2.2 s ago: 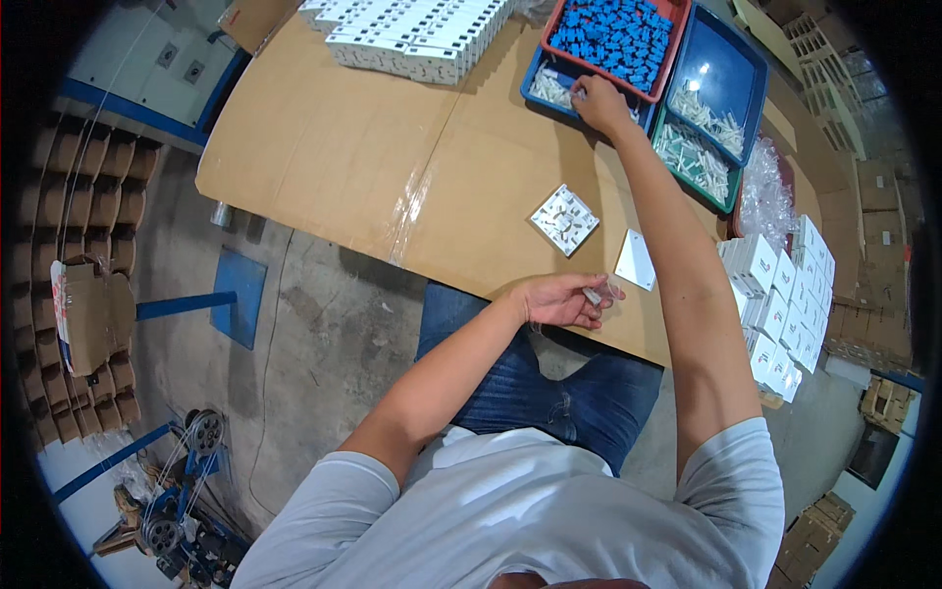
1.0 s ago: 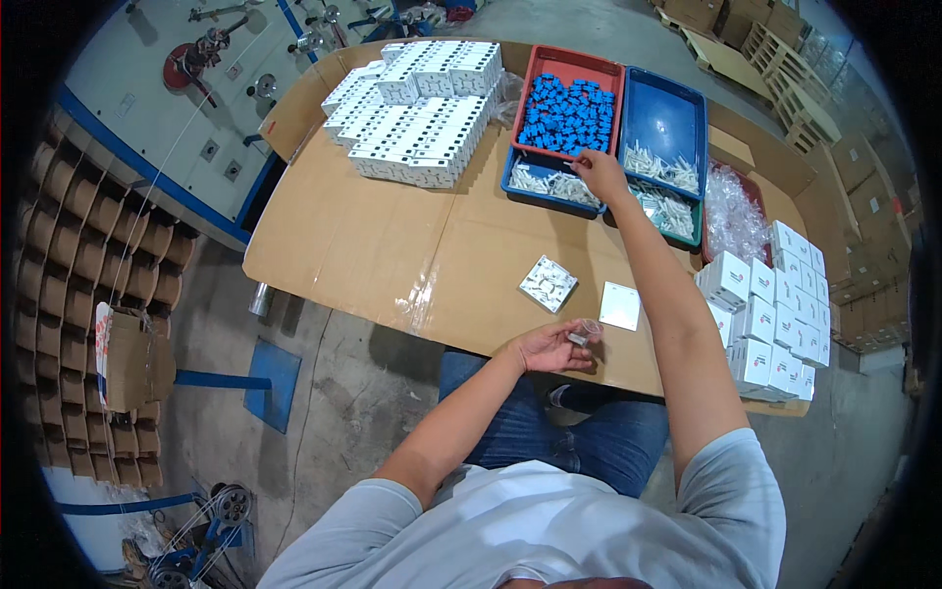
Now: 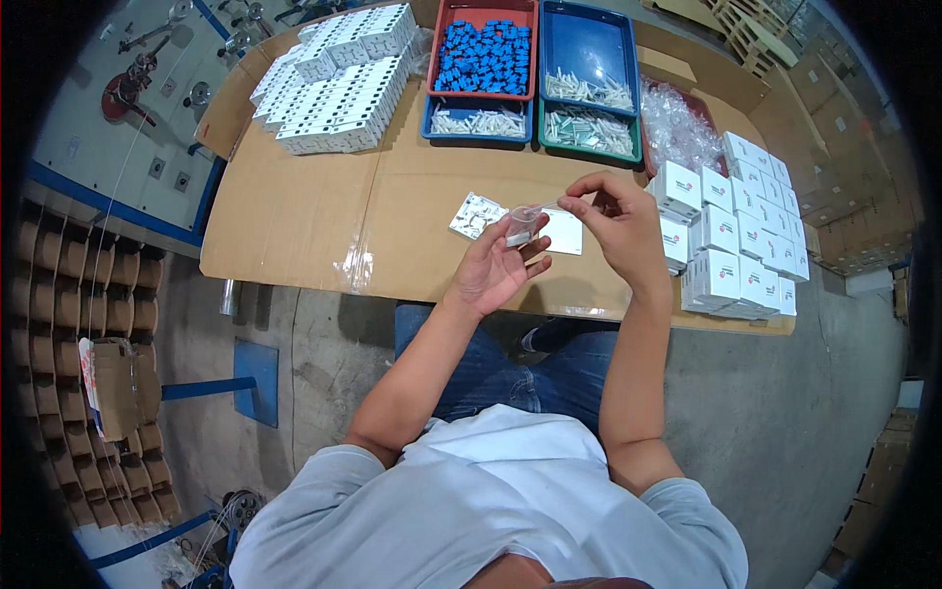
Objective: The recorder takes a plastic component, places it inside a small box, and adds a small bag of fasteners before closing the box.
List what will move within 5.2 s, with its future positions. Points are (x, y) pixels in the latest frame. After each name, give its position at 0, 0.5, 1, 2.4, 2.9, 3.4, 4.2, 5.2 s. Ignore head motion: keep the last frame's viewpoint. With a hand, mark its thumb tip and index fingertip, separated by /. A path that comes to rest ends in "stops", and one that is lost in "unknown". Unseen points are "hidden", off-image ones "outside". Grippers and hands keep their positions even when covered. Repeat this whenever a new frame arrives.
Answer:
small clear plastic bag of fasteners: (523, 227) (528, 237) (544, 230) (524, 229) (526, 232) (530, 236) (532, 241) (528, 246)
left hand: (499, 216)/(533, 209) (511, 223)/(539, 222) (531, 222)/(542, 223) (508, 220)/(511, 213) (512, 224)/(515, 216) (517, 226)/(519, 217) stops
right hand: (568, 202)/(572, 192) (538, 222)/(540, 216) (559, 232)/(562, 223) (546, 222)/(543, 215) (542, 224)/(543, 215) (542, 224)/(543, 218) (536, 228)/(537, 220) (530, 230)/(531, 224)

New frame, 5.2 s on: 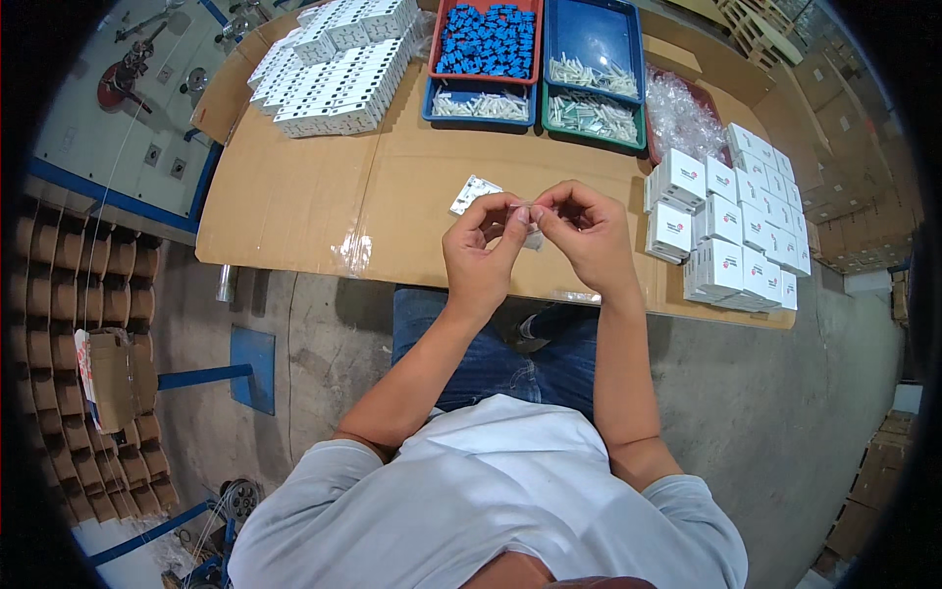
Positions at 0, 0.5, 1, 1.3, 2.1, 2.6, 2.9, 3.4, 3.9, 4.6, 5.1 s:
small clear plastic bag of fasteners: (531, 230) (528, 229) (527, 224) (539, 228) (534, 235) (493, 237) (480, 206) (479, 202) (482, 202) (487, 207) (490, 207)
left hand: (523, 213)/(522, 203) (516, 209)/(519, 204) (512, 198)/(518, 190) (511, 201)/(532, 206) (534, 238)/(538, 232) (484, 243)/(491, 232) (469, 208)/(478, 199) (471, 201)/(474, 196) (468, 208)/(470, 201) (473, 230)/(473, 213) (474, 229)/(475, 212)
right hand: (533, 213)/(535, 207) (534, 210)/(535, 205) (545, 209)/(540, 200) (554, 213)/(544, 200) (554, 233)/(547, 224) (510, 239)/(506, 232) (494, 210)/(492, 203) (495, 210)/(493, 208) (500, 211)/(498, 210) (506, 218)/(507, 217) (506, 219)/(507, 217)

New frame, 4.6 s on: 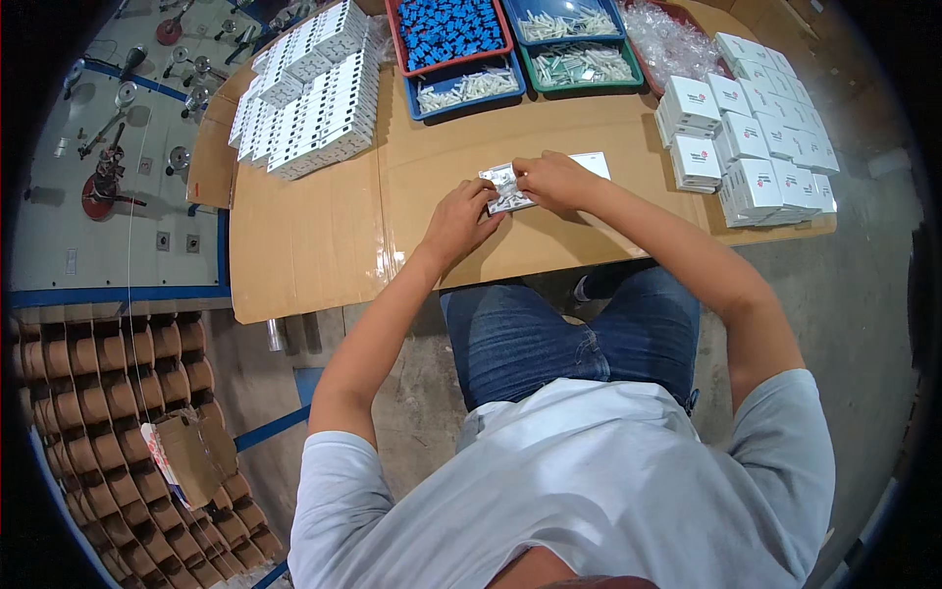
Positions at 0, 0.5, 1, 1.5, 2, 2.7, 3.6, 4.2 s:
left hand: (501, 214)/(496, 197) (501, 213)/(497, 196) (504, 213)/(500, 198) (506, 211)/(500, 193) (513, 215)/(478, 164) (522, 219)/(485, 172) stops
right hand: (530, 192)/(530, 191) (530, 193)/(531, 191) (529, 183)/(524, 182) (535, 187)/(530, 184) (540, 162)/(537, 158) (494, 36)/(489, 24) (440, 9)/outside (473, 34)/(482, 2)

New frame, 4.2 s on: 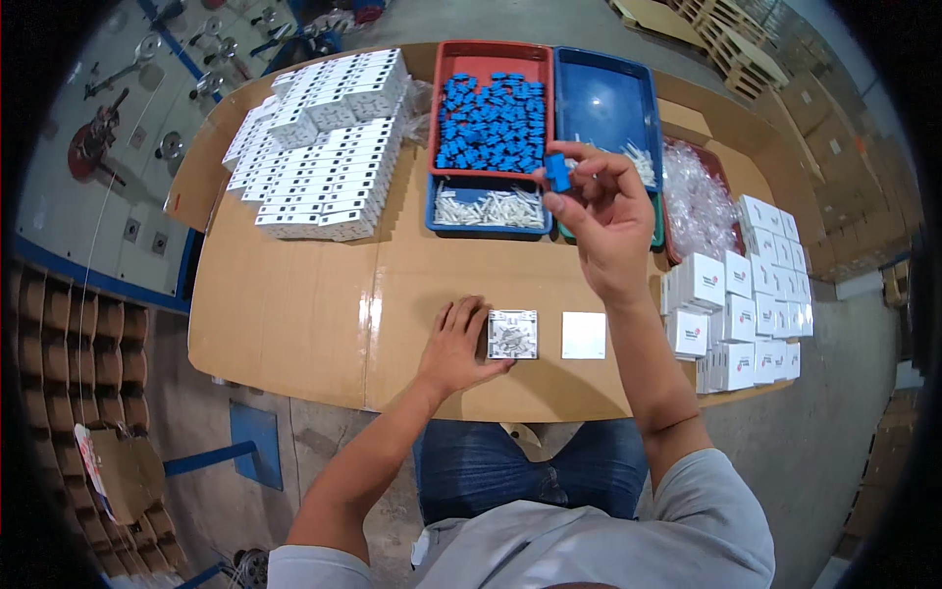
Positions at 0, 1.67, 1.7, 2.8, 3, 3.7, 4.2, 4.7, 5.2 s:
small clear plastic bag of fasteners: (512, 337) (512, 337) (512, 337) (512, 337) (512, 337) (512, 337) (512, 337) (510, 351) (508, 364)
white square plastic box base: (512, 334) (512, 334) (512, 334) (512, 334) (512, 334) (512, 334) (512, 334) (498, 338) (514, 369)
white square box lid with logo: (583, 336) (583, 336) (583, 336) (583, 336) (583, 336) (576, 333) (581, 327) (597, 341) (599, 352)
small blue plastic connector: (556, 172) (503, 312) (500, 315) (493, 316) (493, 316) (494, 316) (494, 316) (489, 318) (535, 353)
left hand: (509, 362)/(487, 308) (510, 359)/(487, 305) (511, 359)/(487, 305) (511, 358)/(486, 302) (510, 357)/(488, 303) (509, 356)/(488, 304) (505, 351)/(485, 300) (494, 332)/(484, 307) (481, 343)/(524, 335)
right hand: (550, 204)/(574, 169) (509, 322)/(510, 302) (507, 323)/(507, 302) (506, 321)/(500, 305) (504, 326)/(500, 311) (567, 336)/(570, 315) (582, 343)/(607, 320) (603, 342)/(613, 328) (609, 347)/(608, 330)

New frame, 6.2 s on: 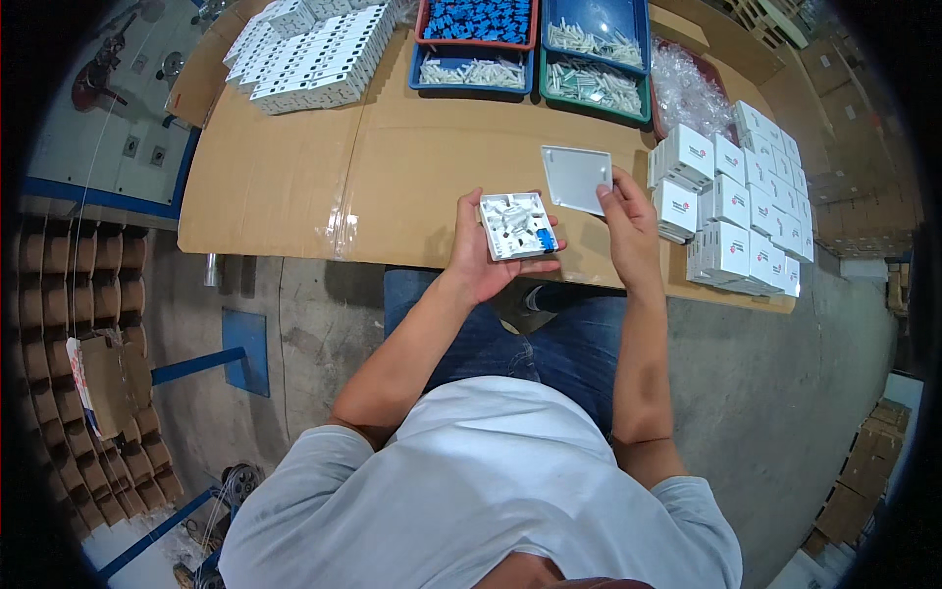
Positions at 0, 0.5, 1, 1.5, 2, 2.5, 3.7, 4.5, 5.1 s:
white square plastic box base: (518, 225) (529, 239) (530, 240) (526, 237) (512, 235) (509, 241) (521, 232) (548, 221) (567, 237)
white square box lid with logo: (577, 180) (526, 212) (525, 218) (521, 216) (500, 222) (496, 228) (519, 228) (554, 234) (567, 249)
left hand: (468, 181)/(542, 199) (485, 189)/(550, 200) (490, 194)/(548, 197) (493, 195)/(546, 196) (477, 199)/(525, 196) (464, 201)/(521, 200) (502, 205)/(528, 206) (546, 251)/(534, 207) (543, 255)/(550, 221)
right hand: (601, 187)/(595, 165) (556, 215)/(536, 194) (545, 215)/(526, 197) (537, 214)/(519, 202) (519, 232)/(502, 216) (519, 243)/(500, 222) (529, 269)/(521, 237) (568, 240)/(582, 205) (564, 259)/(579, 210)

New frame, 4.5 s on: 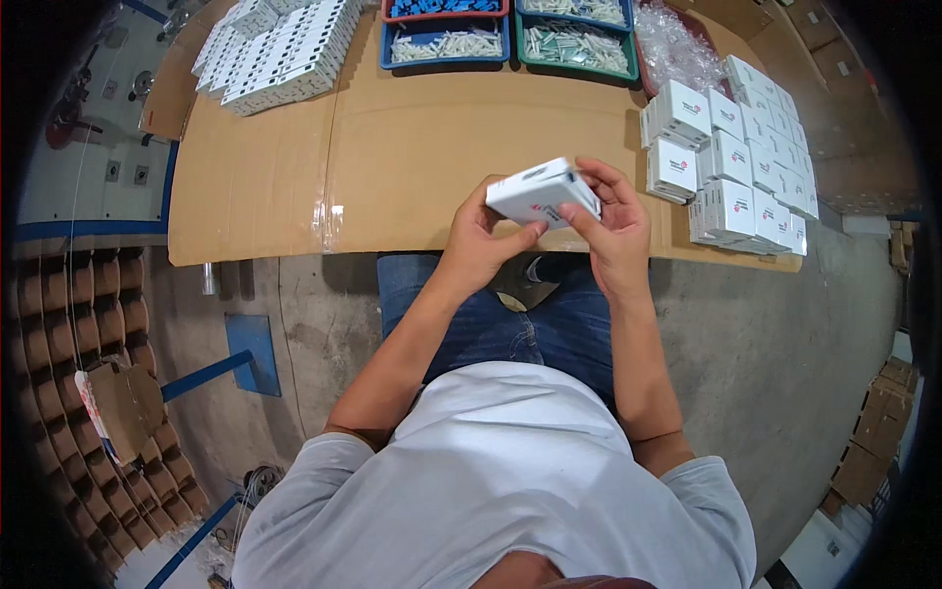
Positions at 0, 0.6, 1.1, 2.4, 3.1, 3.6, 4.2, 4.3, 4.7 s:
white square plastic box base: (540, 191) (562, 207) (564, 222) (545, 204) (545, 189) (582, 174) (483, 98) (439, 44) outside
white square box lid with logo: (548, 205) (562, 221) (563, 232) (545, 204) (545, 191) hidden hidden hidden hidden
left hand: (540, 223)/(524, 177) (538, 228)/(542, 192) (534, 235)/(541, 199) (531, 201)/(533, 194) (531, 194)/(533, 182) (519, 217)/(528, 174) (353, 173)/(335, 159) (358, 171)/(336, 159) (365, 171)/(340, 161)
right hand: (564, 209)/(576, 171) (561, 230)/(573, 177) (559, 248)/(568, 206) (589, 188)/(567, 184) (573, 194)/(572, 177) (572, 181)/(568, 172) (494, 101)/(499, 89) (452, 55)/(462, 40) outside

